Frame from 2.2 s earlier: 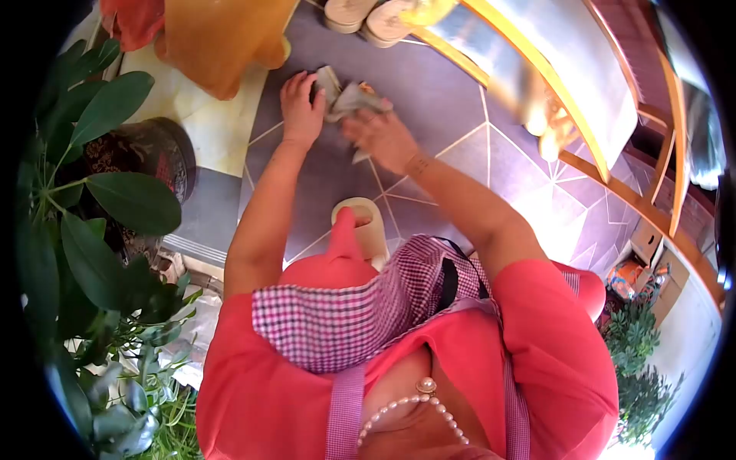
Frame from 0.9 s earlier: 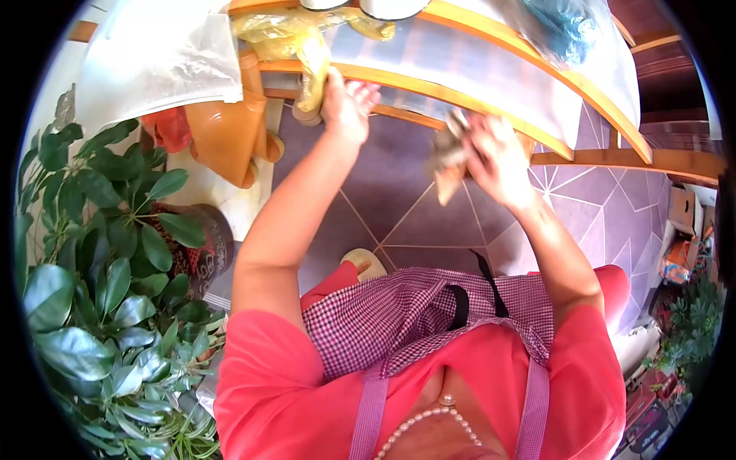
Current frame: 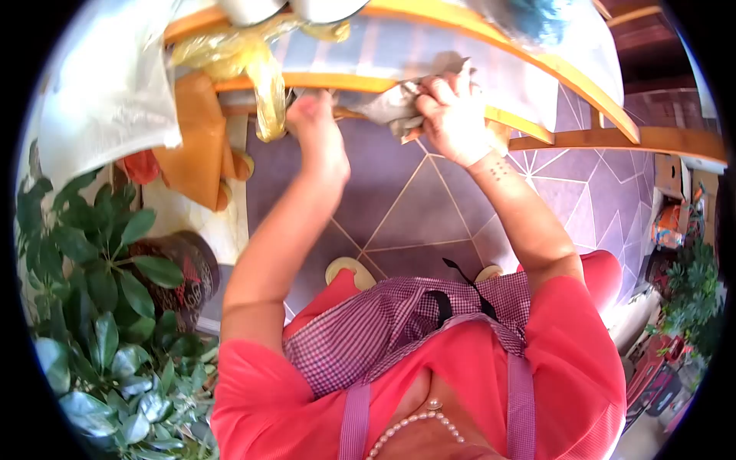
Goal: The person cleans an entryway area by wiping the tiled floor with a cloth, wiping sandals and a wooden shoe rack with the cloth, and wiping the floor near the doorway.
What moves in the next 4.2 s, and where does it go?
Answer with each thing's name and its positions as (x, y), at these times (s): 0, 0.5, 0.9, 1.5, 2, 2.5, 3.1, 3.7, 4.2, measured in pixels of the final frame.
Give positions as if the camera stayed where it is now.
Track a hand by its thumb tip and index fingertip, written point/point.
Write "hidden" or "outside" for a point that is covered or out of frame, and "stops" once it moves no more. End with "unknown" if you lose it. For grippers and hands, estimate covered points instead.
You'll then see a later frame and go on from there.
grey-beige cleaning cloth: (408, 101) (487, 120) (490, 109) hidden hidden (476, 58) (488, 99) (408, 125) (421, 189)
left hand: (324, 94)/(311, 95) (434, 424)/outside (393, 87)/(393, 60) (337, 66)/(327, 41) stops
right hand: (431, 116)/(424, 102) (512, 133)/(508, 117) (517, 103)/(516, 96) (505, 50)/(505, 38) (362, 25)/(370, 17) (482, 82)/(474, 61) (506, 144)/(495, 124) (435, 134)/(426, 121) (441, 196)/(437, 186)

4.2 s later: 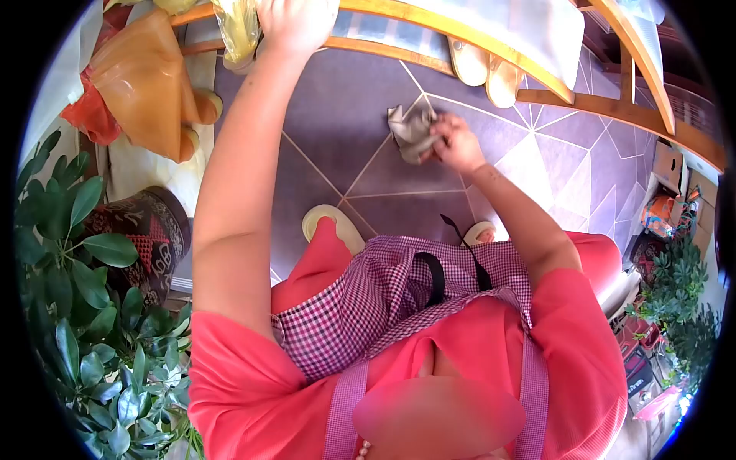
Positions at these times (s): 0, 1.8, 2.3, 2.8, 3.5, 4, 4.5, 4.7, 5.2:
grey-beige cleaning cloth: (414, 131) (475, 131) (502, 138) (526, 144) (507, 173) (511, 170) (510, 157) (509, 152) (548, 167)
right hand: (437, 141)/(433, 129) (464, 151)/(468, 140) unknown

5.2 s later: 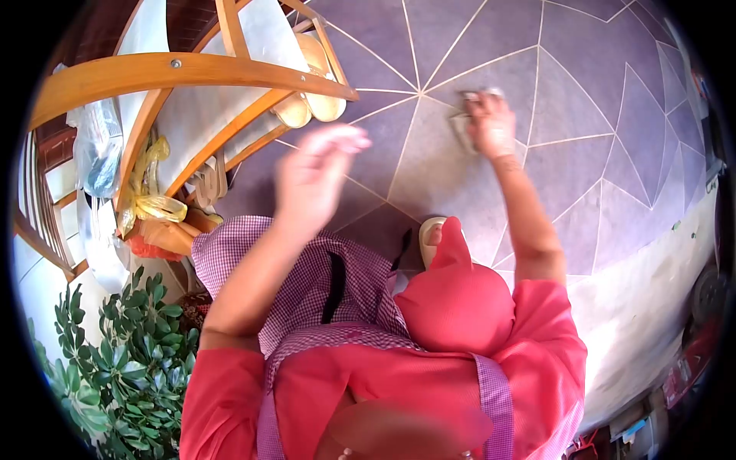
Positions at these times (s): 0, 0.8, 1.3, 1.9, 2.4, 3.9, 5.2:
grey-beige cleaning cloth: (471, 121) (466, 61) (389, 29) (570, 134) (414, 54) hidden (443, 50)
left hand: (342, 150)/(348, 130) (381, 121)/(326, 140) (385, 119)/(326, 139) (385, 118)/(327, 138) (386, 119)/(324, 138) (370, 196)/(367, 185) (416, 107)/(380, 64)
right hand: (476, 120)/(470, 102) (466, 97)/(459, 78) (400, 63)/(387, 46) (553, 145)/(557, 124) (422, 89)/(412, 72) (382, 243)/(371, 243) (453, 71)/(441, 44)

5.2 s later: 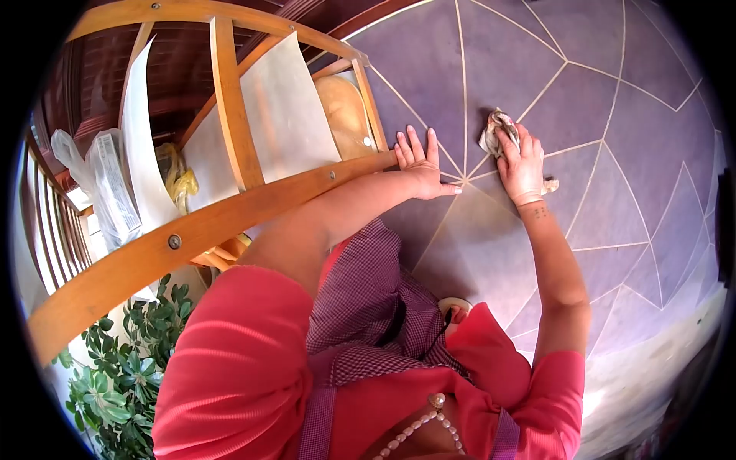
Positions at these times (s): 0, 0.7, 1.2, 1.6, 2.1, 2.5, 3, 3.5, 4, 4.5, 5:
grey-beige cleaning cloth: (500, 135) (500, 135) (487, 170) (514, 205) (544, 250) (537, 257) (536, 266) (536, 260) (533, 260) (532, 275) (546, 246)
smartphone with an orange case: hidden hidden (28, 198) (28, 198) (28, 198) (28, 198) (28, 198) hidden hidden (40, 178) hidden
left hand: (458, 191)/(427, 131) (451, 196)/(444, 139) (448, 240)/(452, 215) (350, 305)/(352, 282) (276, 378)/(260, 357) (111, 384)/(110, 375) unknown
right hand: (505, 159)/(499, 128) (505, 159)/(499, 130) (501, 190)/(487, 166) (522, 280)/(527, 266) (532, 264)/(531, 253) (530, 272)/(530, 258) (527, 287)/(529, 271) (523, 284)/(525, 271) (523, 284)/(521, 268) (517, 299)/(519, 280) (534, 258)/(533, 239)

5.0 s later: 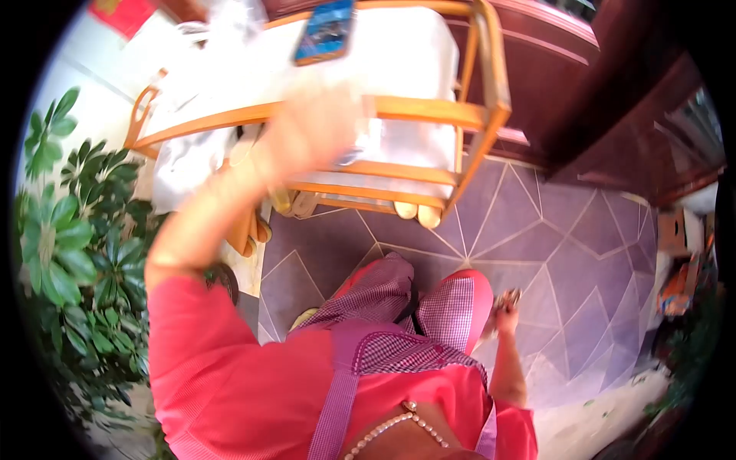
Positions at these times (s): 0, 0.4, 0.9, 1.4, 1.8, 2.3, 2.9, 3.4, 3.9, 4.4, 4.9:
grey-beige cleaning cloth: (507, 302) (505, 249) (525, 196) (494, 180) (533, 349) (528, 302) (465, 449) (495, 331) (516, 415) (538, 277) (529, 389)
left hand: (353, 132)/(367, 126) (483, 269)/(489, 255) (474, 211)/(460, 195) stops
right hand: (500, 308)/(500, 298) (505, 258)/(512, 243) (519, 202)/(529, 191) (492, 183)/(496, 174) (532, 351)/(541, 349) (517, 315)/(527, 304) (483, 444)/(482, 445) (475, 347)/(483, 337) (493, 412)/(506, 406) (523, 293)/(528, 284) (515, 378)/(528, 378)

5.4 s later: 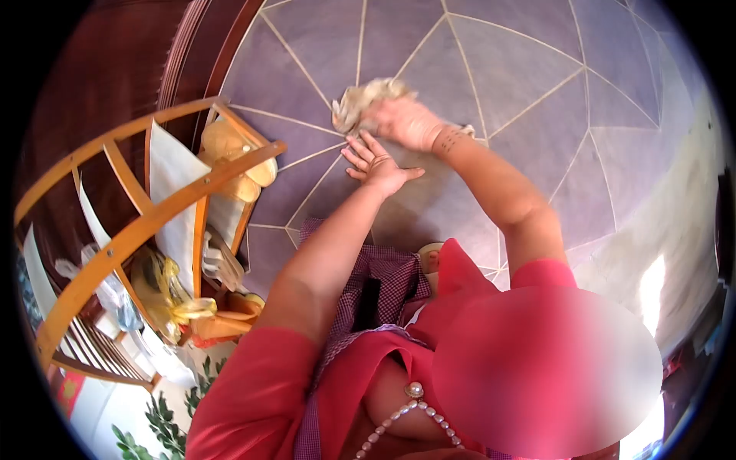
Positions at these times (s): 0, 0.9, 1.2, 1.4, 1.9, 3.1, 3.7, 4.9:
grey-beige cleaning cloth: (373, 106) (250, 99) (264, 88) (364, 6) (593, 104) (599, 102) outside outside
left hand: (422, 173)/(363, 136) (426, 163)/(381, 133) (422, 157)/(384, 133) (421, 172)/(364, 133) (421, 173)/(363, 133) outside outside outside
right hand: (390, 124)/(373, 111) (271, 120)/(249, 117) (286, 100)/(277, 96) (384, 23)/(372, 11) (593, 108)/(603, 94) (589, 102)/(603, 95) (539, 13)/outside outside

